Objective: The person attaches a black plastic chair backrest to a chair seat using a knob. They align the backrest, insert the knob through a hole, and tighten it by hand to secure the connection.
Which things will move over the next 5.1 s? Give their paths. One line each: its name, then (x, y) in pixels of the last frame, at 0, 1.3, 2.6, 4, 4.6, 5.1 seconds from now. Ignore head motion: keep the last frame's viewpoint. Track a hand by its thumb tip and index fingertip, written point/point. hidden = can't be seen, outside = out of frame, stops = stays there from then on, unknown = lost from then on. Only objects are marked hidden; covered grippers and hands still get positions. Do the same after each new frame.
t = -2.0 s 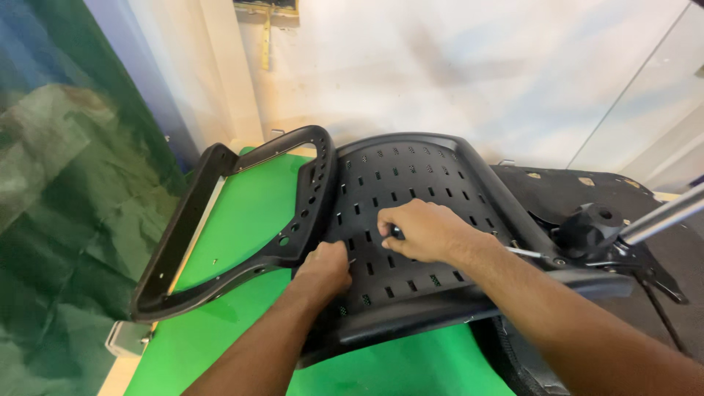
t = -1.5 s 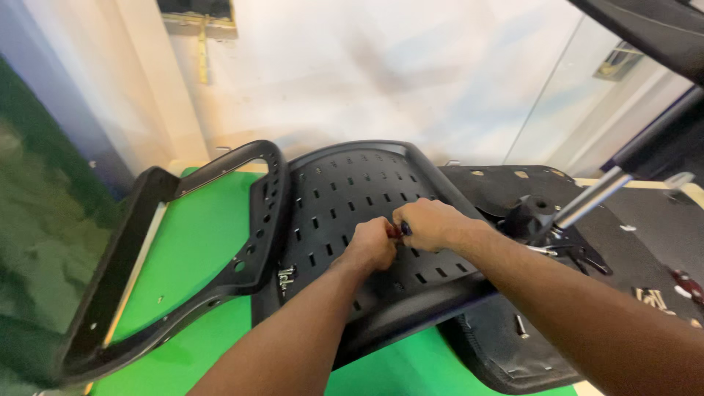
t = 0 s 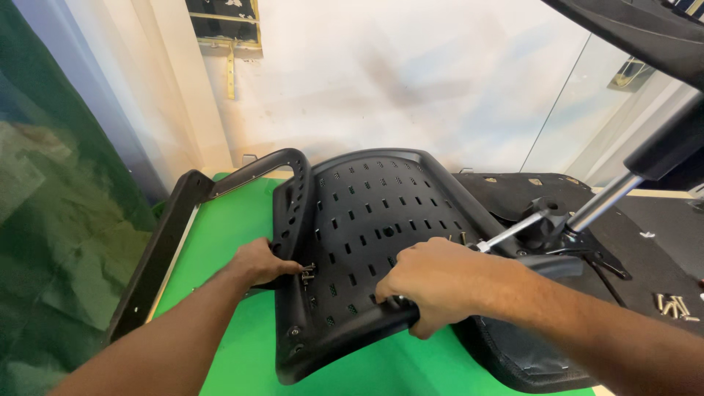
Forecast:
black-handled screwdriver: (484, 245) (411, 314) (544, 205) (441, 212) (428, 208) (422, 224)
black plastic loop frame with holes: (220, 242) (334, 231) (397, 248) (382, 242) (378, 240) (374, 238)
black perforated chair backrest: (385, 247) (370, 274) (395, 270) stops
left hand: (297, 271)/(267, 251) (385, 303)/(355, 265) (408, 283)/(428, 271) (395, 274)/(405, 272) (392, 274)/(403, 269) (393, 275)/(399, 264)
right hand: (425, 339)/(398, 309) outside/(325, 373) (500, 165)/(495, 166) (422, 191)/(425, 187) (406, 199)/(408, 191) (404, 231)/(387, 215)

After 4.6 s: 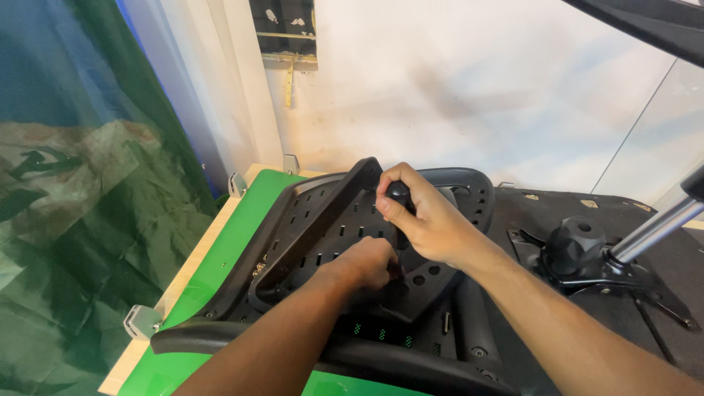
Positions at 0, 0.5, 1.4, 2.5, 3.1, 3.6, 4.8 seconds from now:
black-handled screwdriver: (399, 215) (384, 228) (377, 226) (389, 223) (405, 220) (386, 215) (391, 251)
black plastic loop frame with holes: (372, 240) (370, 238) (375, 239) (375, 239) (375, 239) (396, 241) (429, 233)
left hand: (383, 276)/(398, 273) (386, 277)/(395, 267) (396, 259)/(397, 236) (392, 247)/(389, 235) (299, 259)/(282, 237) (313, 269)/(303, 245) (373, 277)/(353, 250)
right hand: (376, 203)/(383, 195) (364, 233)/(351, 216) (376, 222)/(358, 206) (387, 208)/(374, 196) (401, 211)/(397, 179) (391, 204)/(395, 173) (390, 256)/(388, 218)

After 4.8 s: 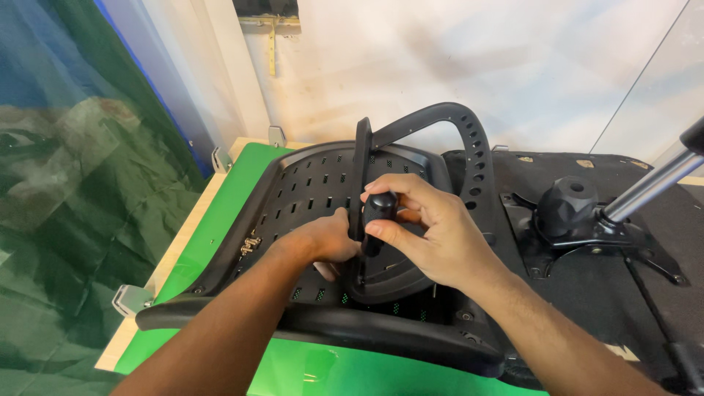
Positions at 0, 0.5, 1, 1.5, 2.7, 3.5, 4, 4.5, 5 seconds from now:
black-handled screwdriver: (376, 223) (357, 242) (366, 225) stops
left hand: (363, 251)/(343, 224) (348, 252)/(369, 222) (346, 252)/(370, 236) (371, 254)/(378, 235) (374, 248)/(356, 226) (377, 256)/(350, 233) (367, 253)/(355, 245) (365, 250)/(368, 226) (366, 250)/(362, 234)
right hand: (375, 229)/(372, 190) (369, 245)/(349, 219) (369, 220)/(354, 203) (371, 203)/(345, 184) (367, 198)/(353, 193) (362, 205)/(351, 191) (371, 200)/(357, 192) (366, 204)/(352, 193) (377, 200)/(362, 192)

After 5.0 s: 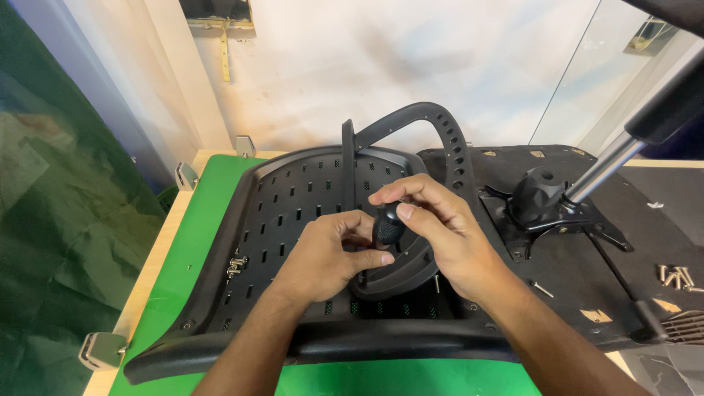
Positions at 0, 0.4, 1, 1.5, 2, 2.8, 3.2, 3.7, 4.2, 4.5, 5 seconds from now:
black-handled screwdriver: (387, 231) (385, 230) (388, 228) (391, 227) (383, 230) (381, 228) (377, 226) (372, 227) (374, 227) (380, 231) (385, 235)
left hand: (390, 260)/(381, 244) (397, 262)/(382, 237) (400, 259)/(379, 240) (386, 255)/(388, 230) (397, 263)/(377, 239) (394, 261)/(386, 228) (378, 257)/(372, 237) (387, 259)/(385, 223) (400, 260)/(377, 220) (392, 262)/(388, 236) (406, 264)/(390, 226)
right hand: (403, 209)/(387, 202) (393, 210)/(380, 197) (395, 209)/(382, 205) (408, 204)/(391, 200) (392, 214)/(380, 198) (386, 214)/(373, 195) (389, 209)/(373, 202) (385, 215)/(374, 194) (379, 213)/(364, 208) (391, 212)/(379, 203) (394, 223)/(373, 204)

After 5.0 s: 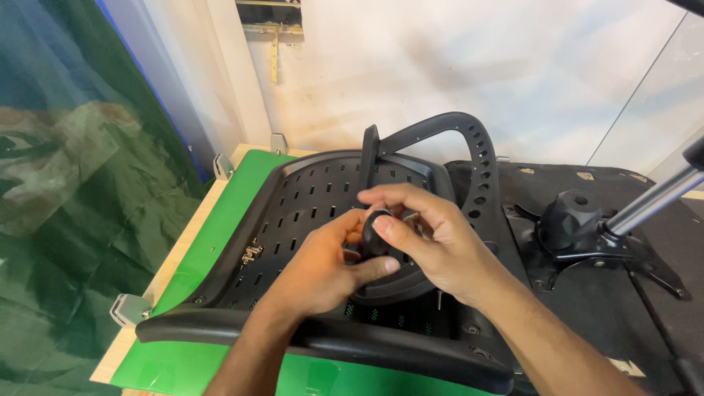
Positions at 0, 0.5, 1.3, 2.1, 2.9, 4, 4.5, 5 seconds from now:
left hand: (392, 267)/(385, 229) (397, 264)/(375, 237) (394, 265)/(375, 231) (389, 262)/(377, 223) (393, 263)/(381, 225) (389, 255)/(386, 228) (390, 258)/(380, 233) (391, 262)/(369, 234)
right hand: (382, 224)/(366, 204) (381, 227)/(368, 220) (385, 220)/(367, 211) (385, 220)/(371, 197) (379, 219)/(364, 207) (387, 206)/(376, 196) (380, 209)/(370, 190) (377, 214)/(362, 210)

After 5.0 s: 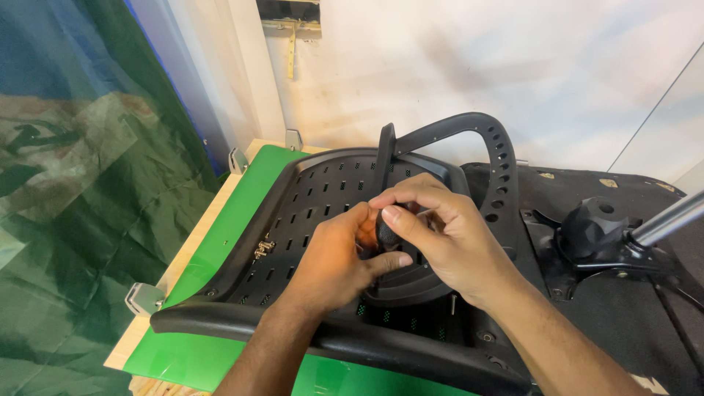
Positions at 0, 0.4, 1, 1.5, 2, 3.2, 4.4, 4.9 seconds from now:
left hand: (404, 262)/(382, 233) (402, 259)/(391, 233) (403, 259)/(396, 242) (402, 259)/(404, 230) (409, 268)/(390, 231) (405, 267)/(387, 239) (397, 258)/(395, 236) (397, 260)/(396, 233)
right hand: (391, 213)/(376, 208) (399, 210)/(381, 204) (400, 207)/(386, 201) (402, 215)/(391, 199) (390, 225)/(373, 217) (390, 224)/(377, 214) (409, 212)/(400, 205) (408, 213)/(399, 205)

